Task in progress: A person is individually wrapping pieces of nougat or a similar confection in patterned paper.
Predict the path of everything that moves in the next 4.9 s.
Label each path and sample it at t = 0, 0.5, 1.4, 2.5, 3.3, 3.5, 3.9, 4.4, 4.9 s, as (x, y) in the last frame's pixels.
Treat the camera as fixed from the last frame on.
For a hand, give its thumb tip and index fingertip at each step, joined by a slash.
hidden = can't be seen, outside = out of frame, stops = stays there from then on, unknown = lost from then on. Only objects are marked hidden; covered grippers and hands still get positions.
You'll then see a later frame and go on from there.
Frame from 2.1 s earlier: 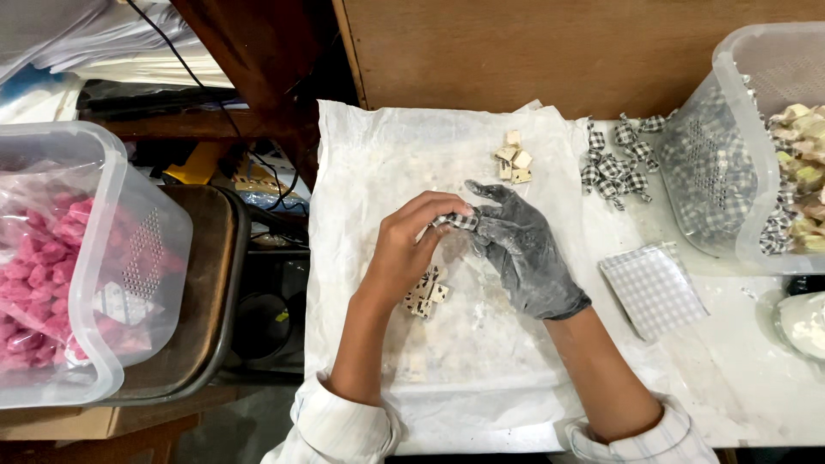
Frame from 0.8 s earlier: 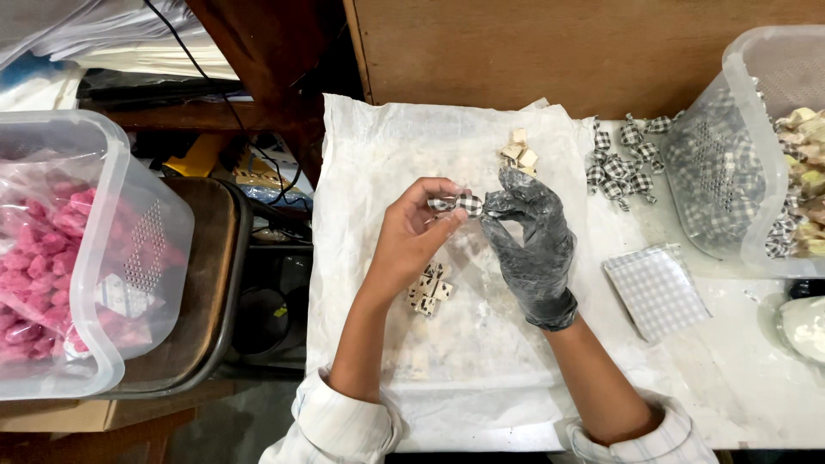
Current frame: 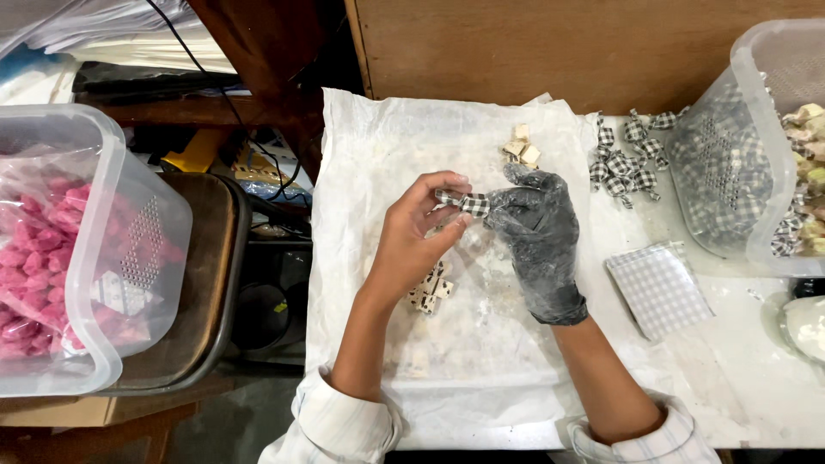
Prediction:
candy in black-and-white checkered wrapper: (474, 204) (484, 208) (480, 218) (466, 222) (460, 208) (460, 207) (463, 205) (470, 213) (450, 196)
left hand: (467, 219)/(459, 180) (462, 212)/(460, 199) (466, 222)/(452, 207) (448, 222)/(423, 212) (461, 215)/(463, 190) (462, 214)/(463, 193) (467, 214)/(462, 190) (477, 225)/(473, 202) (444, 197)/(448, 180)
right hand: (487, 208)/(517, 179) (479, 222)/(510, 182) (489, 204)/(488, 196) (479, 216)/(476, 204) (481, 215)/(494, 204) (504, 225)/(507, 196) (481, 218)/(499, 210) (486, 222)/(488, 230) (489, 195)/(482, 196)

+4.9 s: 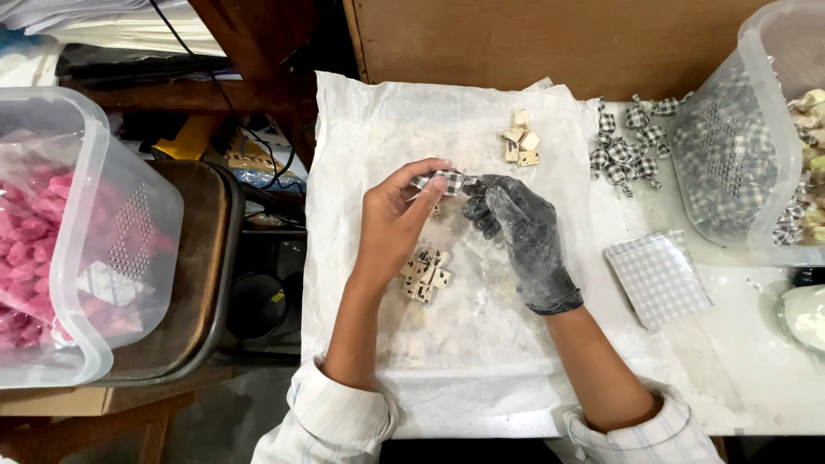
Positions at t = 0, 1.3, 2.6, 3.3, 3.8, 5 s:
candy in black-and-white checkered wrapper: (449, 183) (482, 193) (567, 143) hidden hidden hidden
stack of checkered wrapping papers: (657, 280) (657, 280) (657, 280) (634, 277) (638, 284) (643, 279)
left hand: (443, 184)/(447, 166) (459, 198)/(461, 184) (444, 185)/(435, 161) (450, 192)/(458, 182) (457, 195)/(465, 188) (462, 202)/(472, 192)
right hand: (489, 182)/(481, 184) (468, 209)/(487, 175) (551, 158)/(546, 137) (607, 225)/(607, 216) (627, 261)/(628, 245) (618, 265)/(620, 247)

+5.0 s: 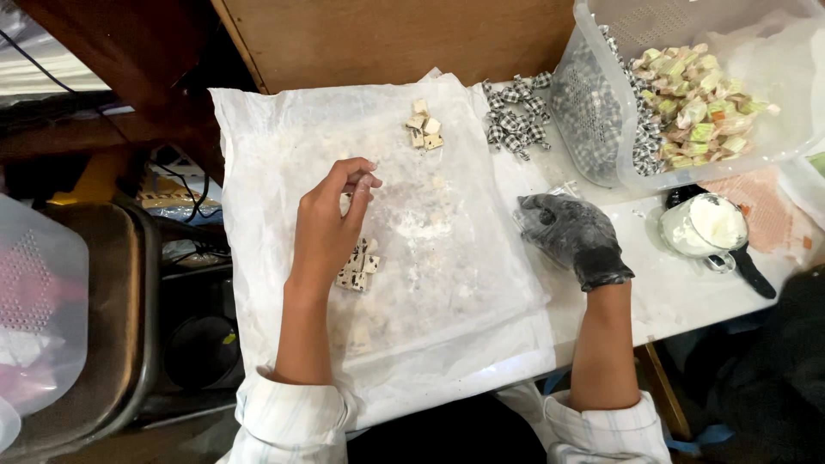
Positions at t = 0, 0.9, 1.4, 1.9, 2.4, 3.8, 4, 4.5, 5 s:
left hand: (368, 183)/(375, 172) (552, 221)/(538, 208) (551, 225)/(547, 212) (554, 220)/(549, 211) (549, 219)/(552, 209) (553, 218)/(553, 212) (552, 216)/(555, 213) (556, 214)/(555, 213) (548, 215)/(553, 213)
right hand: (527, 221)/(527, 205) (553, 214)/(560, 201) (558, 209)/(569, 190) (557, 210)/(570, 191) (553, 216)/(564, 197) stops

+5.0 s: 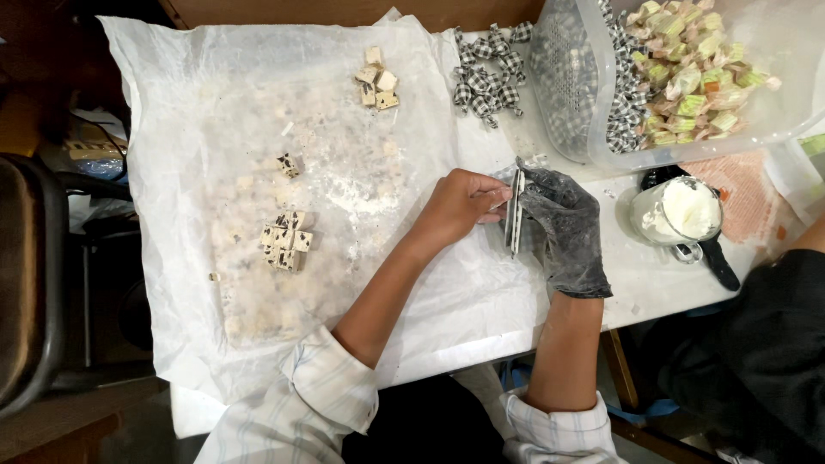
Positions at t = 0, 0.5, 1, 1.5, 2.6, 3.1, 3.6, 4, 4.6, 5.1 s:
stack of checkered wrapping papers: (516, 211) (516, 210) (506, 212) (534, 211) (497, 213) (513, 206) stops
single checkered wrapping paper: hidden hidden (493, 212) (485, 192) (176, 109) (218, 135) (215, 112) (214, 120) (217, 120) (222, 120)
cream nougat cube with dark specks: (287, 165) (287, 165) (287, 165) (287, 165) (287, 165) (265, 170) (280, 135) (296, 144) (315, 152) (323, 152)
left hand: (508, 194)/(515, 191) (507, 194)/(514, 192) (497, 194)/(491, 191) (452, 183)/(447, 189) (117, 130)/(134, 145) (170, 134)/(174, 145) (166, 129)/(171, 140) (168, 129)/(171, 140) (169, 129)/(173, 141) (176, 130)/(181, 141)
right hand: (520, 194)/(534, 172) (515, 195)/(531, 174) (506, 185)/(516, 160) (483, 181)/(505, 139) (486, 210)/(496, 168) (267, 188)/(260, 169) (255, 151)/(262, 105) (283, 168)/(285, 112) (324, 149)/(307, 118) (334, 168)/(334, 153)

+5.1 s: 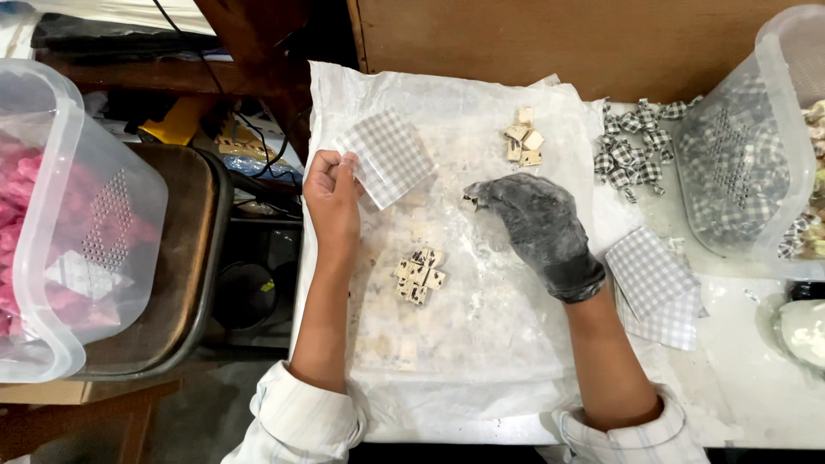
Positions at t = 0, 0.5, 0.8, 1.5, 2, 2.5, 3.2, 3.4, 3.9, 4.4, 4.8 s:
single checkered wrapping paper: (388, 157) (387, 158) (387, 159) (388, 159) (389, 159) (389, 159) (388, 159) (387, 159) (429, 179) (443, 185) (446, 189)
cream nougat cube with dark specks: (470, 201) (471, 201) (469, 205) hidden hidden (479, 225) (479, 225) (468, 216) (450, 207) stops
left hand: (348, 160)/(351, 170) (348, 159)/(350, 170) (349, 160)/(351, 170) (348, 159)/(351, 170) (350, 160)/(352, 169) (351, 160)/(353, 169) (350, 160)/(354, 169) (351, 159)/(355, 169) (376, 180)/(390, 163) (420, 208)/(437, 216) (421, 200)/(428, 221)
right hand: (476, 217)/(477, 203) (488, 197)/(501, 176) (469, 214)/(463, 186) (477, 210)/(477, 177) (482, 230)/(483, 206) (512, 185)/(512, 171) (511, 180)/(507, 162) (476, 214)/(474, 184) (462, 207)/(474, 164) (453, 213)/(469, 175) (447, 213)/(465, 177)

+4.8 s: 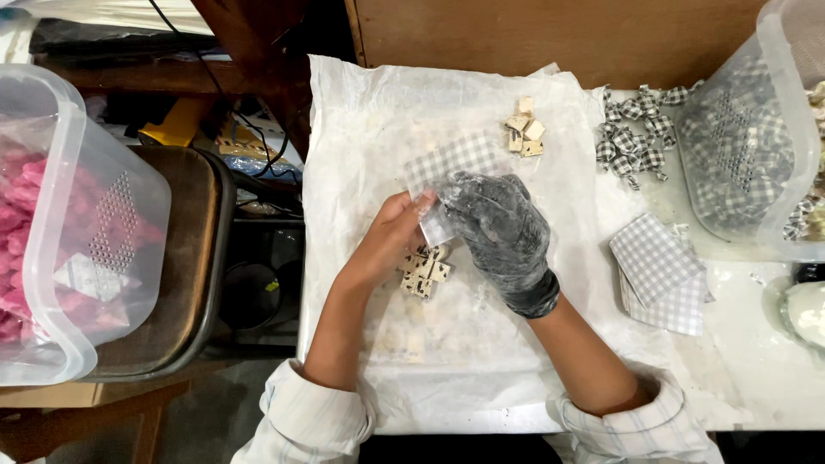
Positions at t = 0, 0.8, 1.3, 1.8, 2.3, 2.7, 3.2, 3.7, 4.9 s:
single checkered wrapping paper: (450, 180) (446, 194) (447, 196) (449, 195) (450, 194) (449, 198) (448, 197) (450, 196) (453, 185)
cream nougat cube with dark specks: (460, 195) (458, 199) (455, 195) (451, 197) (449, 202) (452, 204) hidden hidden (439, 186)
left hand: (425, 192)/(432, 213) (423, 197)/(430, 219) (422, 203)/(445, 206) (419, 207)/(443, 210) (424, 211)/(445, 206) (425, 210)/(444, 197) (438, 215)/(446, 198) (444, 212)/(451, 191) (448, 202)/(453, 165)
right hand: (452, 204)/(470, 168) (458, 209)/(482, 166) (478, 223)/(487, 192) (491, 220)/(485, 201) (493, 212)/(478, 203) (491, 204)/(473, 202) (488, 175)/(469, 188) (495, 201)/(474, 191) (459, 205)/(484, 169)

